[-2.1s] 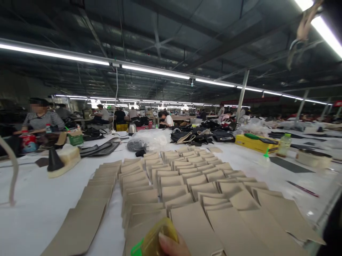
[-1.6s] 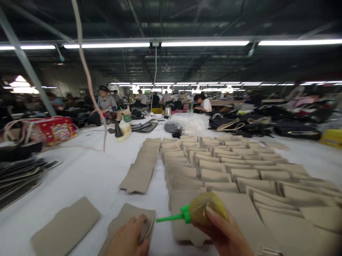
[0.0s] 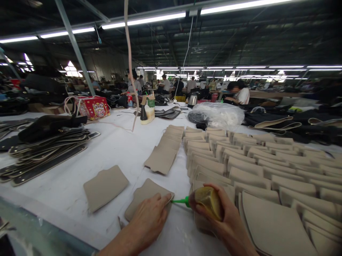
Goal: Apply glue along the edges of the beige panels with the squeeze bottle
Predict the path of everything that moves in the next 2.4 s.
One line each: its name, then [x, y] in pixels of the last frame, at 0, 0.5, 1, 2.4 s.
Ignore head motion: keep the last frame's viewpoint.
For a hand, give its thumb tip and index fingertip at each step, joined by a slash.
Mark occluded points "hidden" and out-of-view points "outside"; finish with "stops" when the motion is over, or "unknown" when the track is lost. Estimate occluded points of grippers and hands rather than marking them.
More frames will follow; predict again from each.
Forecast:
glue squeeze bottle with green nozzle: [204, 202] [206, 200] [201, 221] [202, 223]
right hand: [199, 202]/[205, 188] [201, 202]/[206, 188] [198, 217]/[201, 200] [198, 227]/[201, 205]

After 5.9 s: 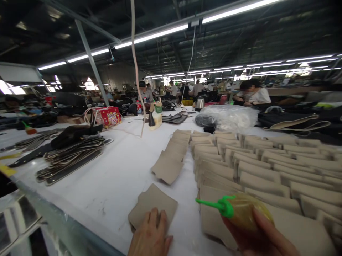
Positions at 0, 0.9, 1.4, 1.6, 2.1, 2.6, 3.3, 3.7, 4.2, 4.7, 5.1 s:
glue squeeze bottle with green nozzle: [245, 213] [235, 218] [203, 207] [198, 205] [199, 208] [201, 204] [200, 212] [199, 217] [195, 229] [202, 218] [201, 212]
beige panel with tab: [153, 208] [150, 206] stops
left hand: [162, 236]/[165, 215] [160, 213]/[164, 208] [161, 208]/[172, 198] [161, 208]/[171, 198] [162, 210]/[171, 199] [162, 209]/[171, 198] [162, 209]/[169, 198] [162, 208]/[168, 198] [162, 209]/[167, 199] stops
right hand: [252, 208]/[243, 199] [236, 213]/[231, 202] [196, 207]/[204, 191] [190, 207]/[198, 190] [193, 206]/[200, 192] [197, 204]/[203, 192] [195, 213]/[200, 200] [193, 220]/[200, 204] [192, 227]/[197, 210] [195, 218]/[204, 203] [194, 212]/[204, 199]

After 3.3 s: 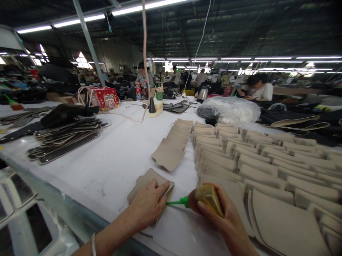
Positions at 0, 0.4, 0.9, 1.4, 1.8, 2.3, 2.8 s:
glue squeeze bottle with green nozzle: [205, 200] [204, 205] [200, 215] [206, 205] [206, 200] [207, 199] [203, 202]
right hand: [201, 201]/[205, 188] [199, 207]/[204, 193] [198, 214]/[202, 198] [201, 205]/[208, 191] [200, 200]/[208, 188] [201, 197]/[208, 184] [200, 199]/[205, 186]

